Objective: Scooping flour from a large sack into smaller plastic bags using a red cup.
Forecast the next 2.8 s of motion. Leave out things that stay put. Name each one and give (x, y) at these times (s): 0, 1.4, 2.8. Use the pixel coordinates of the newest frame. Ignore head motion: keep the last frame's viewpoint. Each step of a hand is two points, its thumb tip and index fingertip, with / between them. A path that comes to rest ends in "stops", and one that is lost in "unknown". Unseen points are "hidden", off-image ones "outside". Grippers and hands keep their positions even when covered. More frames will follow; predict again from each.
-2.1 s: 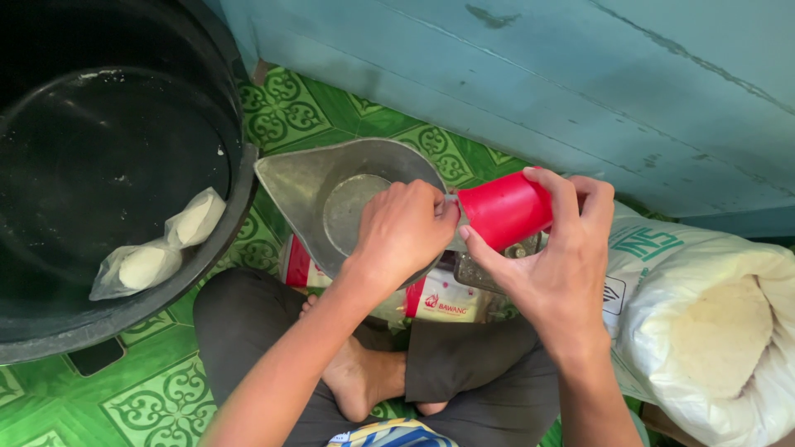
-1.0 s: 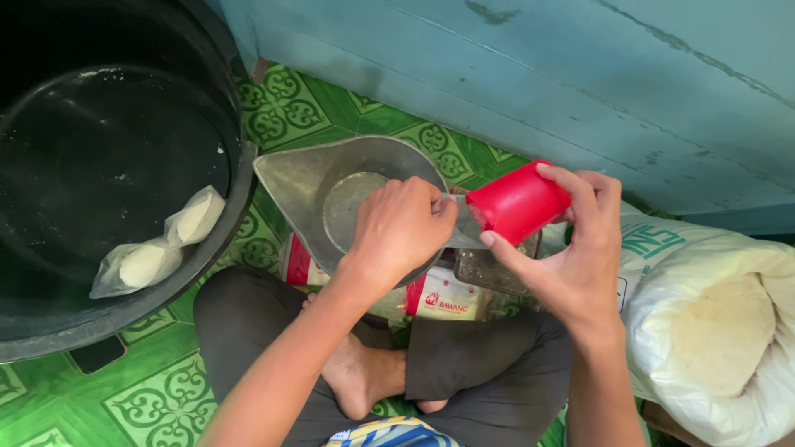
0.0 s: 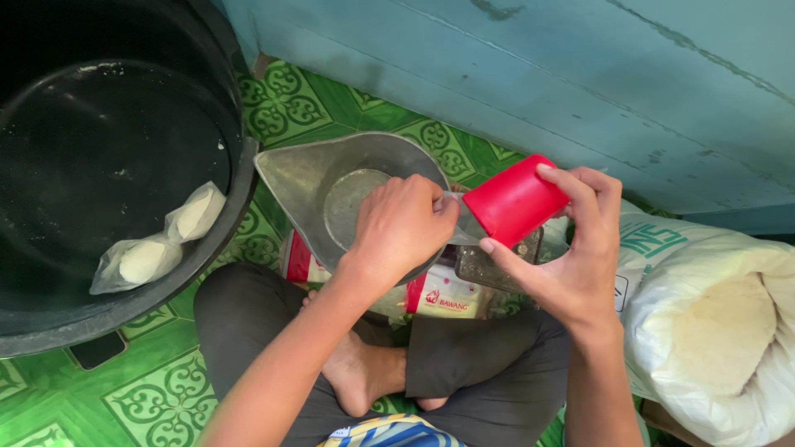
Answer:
red plastic cup: (514, 201) (598, 335) (569, 335)
left hand: (443, 205)/(420, 228) (449, 195)/(451, 194) (446, 254)/(434, 250)
right hand: (490, 245)/(545, 170) (639, 346)/(610, 304) (604, 342)/(581, 304)

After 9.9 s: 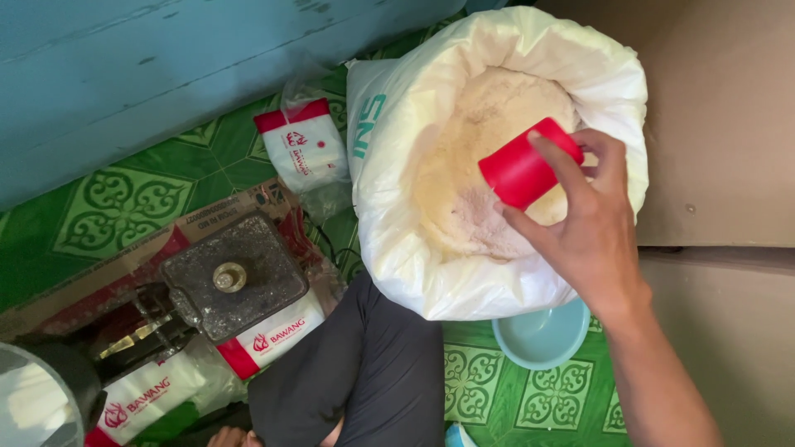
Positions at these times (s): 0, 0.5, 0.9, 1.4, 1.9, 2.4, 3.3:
red plastic cup: (529, 164) (501, 186) (491, 182) (493, 176) (507, 164) stops
right hand: (508, 209)/(534, 138) (496, 217)/(511, 153) (485, 218)/(500, 151) (487, 218)/(503, 146) (504, 189)/(526, 127) (465, 218)/(461, 211) (457, 215)/(463, 210)

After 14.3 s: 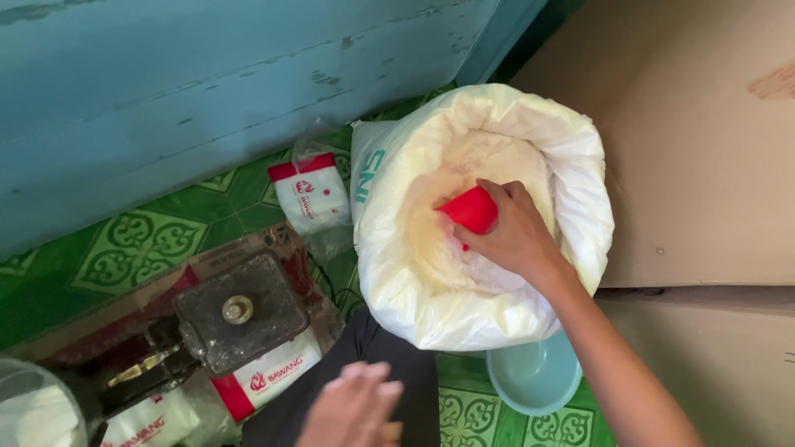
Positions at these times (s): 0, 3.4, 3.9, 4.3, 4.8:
red plastic cup: (470, 210) (249, 340) (157, 372) (125, 384) (98, 393)
small clear plastic bag of flour: (43, 420) (43, 420) (43, 420) (74, 425) (78, 418)
right hand: (450, 230)/(483, 184) (254, 323)/(252, 279) (138, 373)/(174, 302) (96, 392)/(138, 307) (63, 424)/(115, 316)

